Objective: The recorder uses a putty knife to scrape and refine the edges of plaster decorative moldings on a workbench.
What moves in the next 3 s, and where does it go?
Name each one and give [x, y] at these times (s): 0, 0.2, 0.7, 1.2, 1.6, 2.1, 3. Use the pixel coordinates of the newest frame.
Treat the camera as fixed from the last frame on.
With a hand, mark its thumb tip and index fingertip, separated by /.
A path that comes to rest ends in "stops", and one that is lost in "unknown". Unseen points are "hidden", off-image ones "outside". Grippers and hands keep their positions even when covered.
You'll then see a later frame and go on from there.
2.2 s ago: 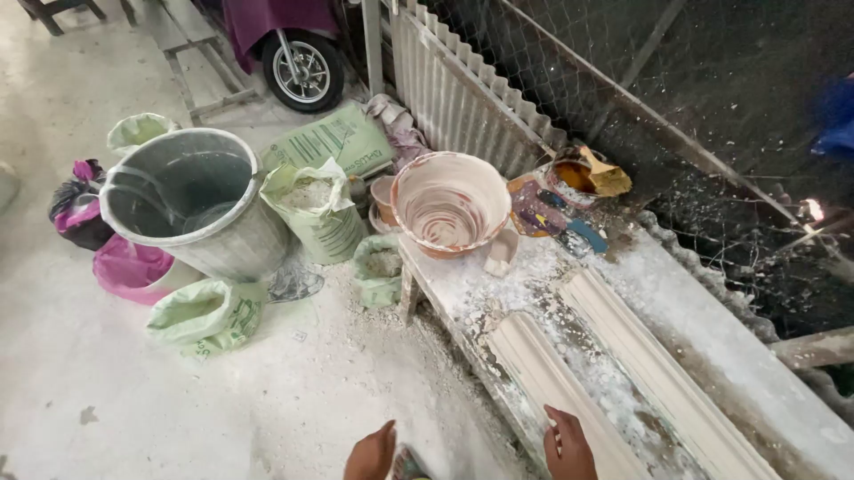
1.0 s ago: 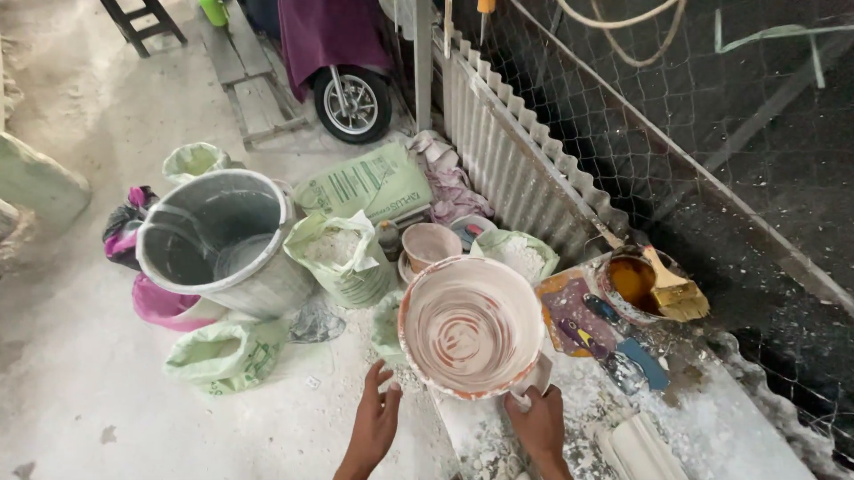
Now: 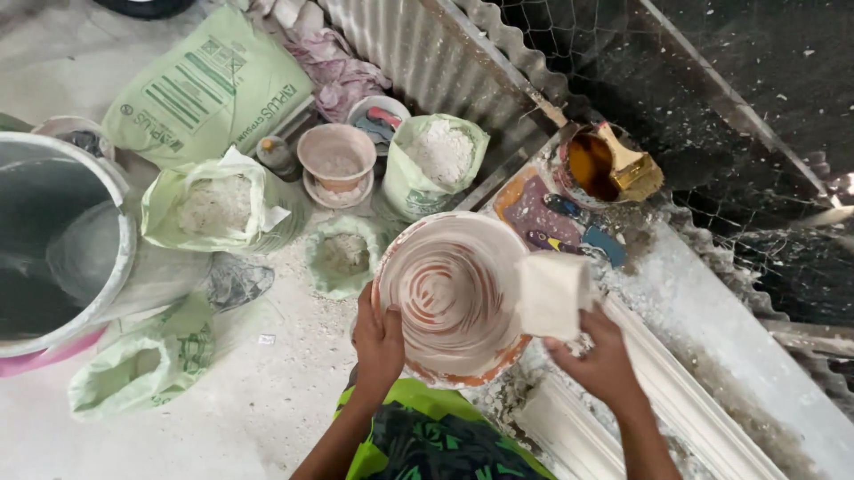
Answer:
plaster-coated orange mixing bucket: [451, 297] [466, 301] [467, 304] [439, 253] [421, 135] [423, 130] [498, 152]
small plaster-coated scoop: [552, 296] [457, 281] [452, 294] [440, 247] [418, 145] [423, 141] [491, 167]
putty knife with purple and yellow handle: [566, 249] [566, 249] [566, 249] [566, 249] [566, 249] [566, 249] [489, 271]
left hand: [392, 307]/[379, 278] [400, 311]/[389, 279] [404, 312]/[394, 278] [378, 263]/[364, 234] [388, 167]/[378, 161] [411, 185]/[398, 174] [479, 332]/[487, 294]
right hand: [546, 343]/[554, 320] [464, 323]/[477, 310] [451, 333]/[459, 314] [556, 275]/[565, 259] [522, 286]/[539, 265] [512, 277]/[527, 255] [504, 295]/[494, 283]

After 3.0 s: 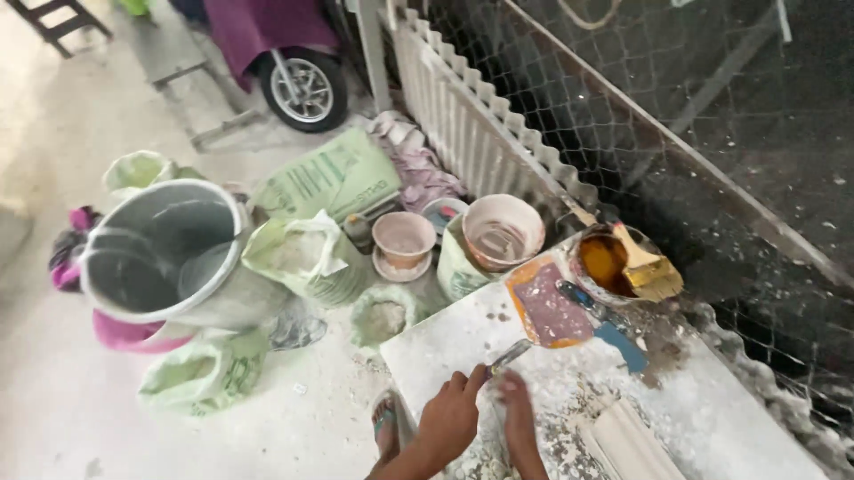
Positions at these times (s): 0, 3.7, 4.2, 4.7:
putty knife with purple and yellow handle: [502, 361] [457, 360] [444, 357] [455, 405]
left hand: [472, 412]/[485, 375] [454, 387]/[450, 383] [437, 384]/[429, 370] [454, 440]/[448, 418]

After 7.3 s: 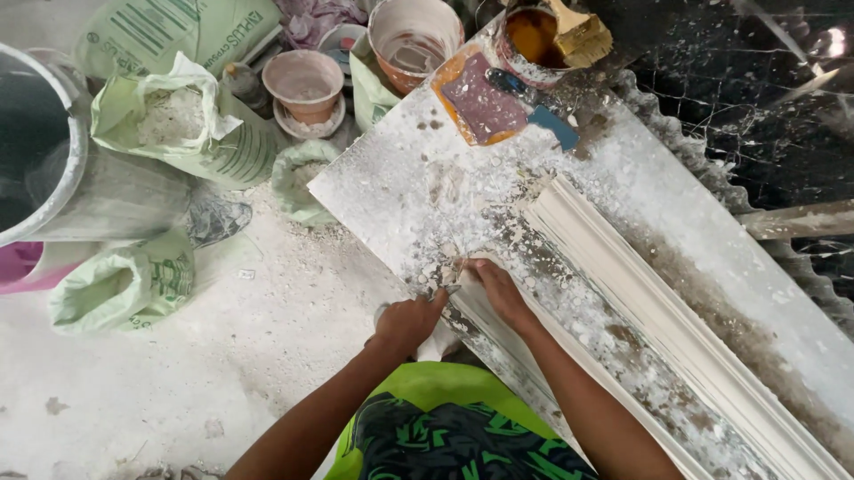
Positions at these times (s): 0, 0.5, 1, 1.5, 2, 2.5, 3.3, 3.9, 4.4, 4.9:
putty knife with purple and yellow handle: [447, 291] [444, 295] [450, 300] [482, 328] [543, 383] [496, 291] [478, 279] [601, 374] [596, 367] outside
left hand: [429, 314]/[433, 295] [428, 313]/[428, 305] [431, 313]/[433, 299] [484, 341]/[474, 314] [506, 374]/[504, 361] [486, 313]/[480, 281] [459, 253]/[477, 257] [586, 352]/[589, 351] [583, 351]/[593, 346] [722, 477]/[726, 467]
right hand: [477, 265]/[462, 268] [467, 295]/[469, 259] [463, 294]/[471, 256] [487, 379]/[493, 331] [544, 396]/[529, 363] [489, 334]/[497, 301] outside [600, 459]/outside [603, 450]/outside outside

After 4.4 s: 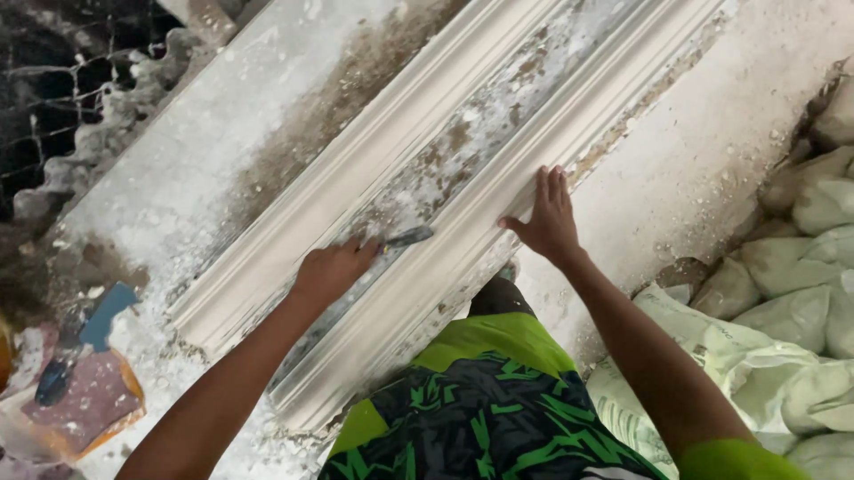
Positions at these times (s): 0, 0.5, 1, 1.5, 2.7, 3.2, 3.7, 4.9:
putty knife with purple and yellow handle: [396, 241] [564, 65] [593, 58] [665, 14] outside outside outside outside
left hand: [374, 261]/[374, 243] [545, 86]/[538, 75] [577, 79]/[567, 67] [645, 25]/[643, 10] outside outside outside outside
right hand: [500, 224]/[550, 168] [550, 217]/[560, 169] [677, 55]/outside [698, 61]/[748, 4] outside outside outside outside

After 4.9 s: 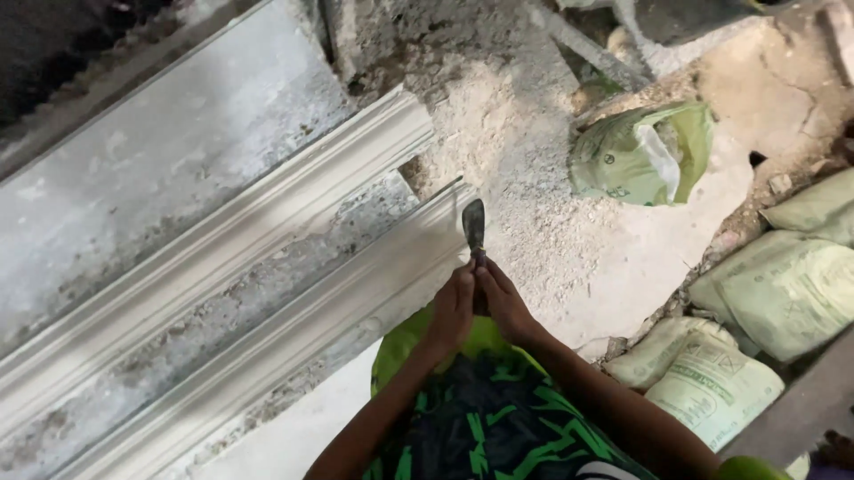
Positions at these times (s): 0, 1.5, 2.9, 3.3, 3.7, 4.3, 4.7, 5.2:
putty knife with purple and yellow handle: [475, 237] [544, 218] [517, 175] [517, 173] [479, 127] [514, 120] [510, 112] [515, 123]
left hand: [461, 273]/[471, 260] [439, 223]/[433, 202] [435, 218]/[427, 198] [432, 215]/[420, 193] [398, 192]/[360, 172] stops
right hand: [481, 267]/[473, 250] [566, 232]/[559, 219] [546, 191]/[540, 182] [541, 191]/[535, 187] [512, 140]/[506, 137] [529, 140]/[525, 137] [528, 133]/[521, 129] [527, 134]/[522, 129]

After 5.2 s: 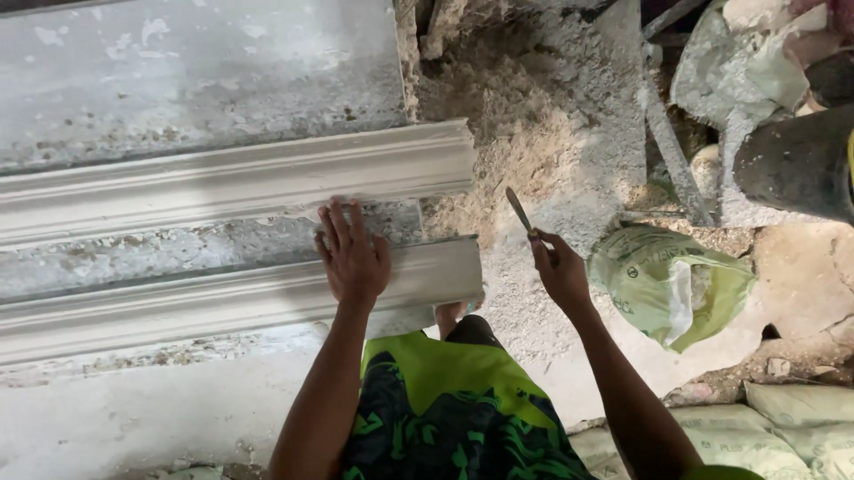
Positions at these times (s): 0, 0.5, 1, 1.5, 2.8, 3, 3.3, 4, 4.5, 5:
putty knife with purple and yellow handle: [524, 220] [496, 185] [496, 150] [475, 102] [478, 321] [493, 307] [458, 315] [300, 352] [247, 370] outside
left hand: [375, 232]/[350, 197] [376, 232]/[351, 198] [375, 233]/[351, 198] [378, 232]/[353, 197] [360, 214]/[335, 185] [369, 236]/[347, 209] [429, 375]/[432, 362] [302, 411]/[306, 383] [252, 423]/[261, 386] outside
right hand: [530, 238]/[529, 228] [517, 209]/[516, 200] [504, 171]/[503, 168] [512, 130]/[514, 114] [500, 311]/[503, 316] [498, 320]/[503, 325] [464, 337]/[479, 336] [345, 343]/[341, 342] [286, 373]/[296, 360] outside

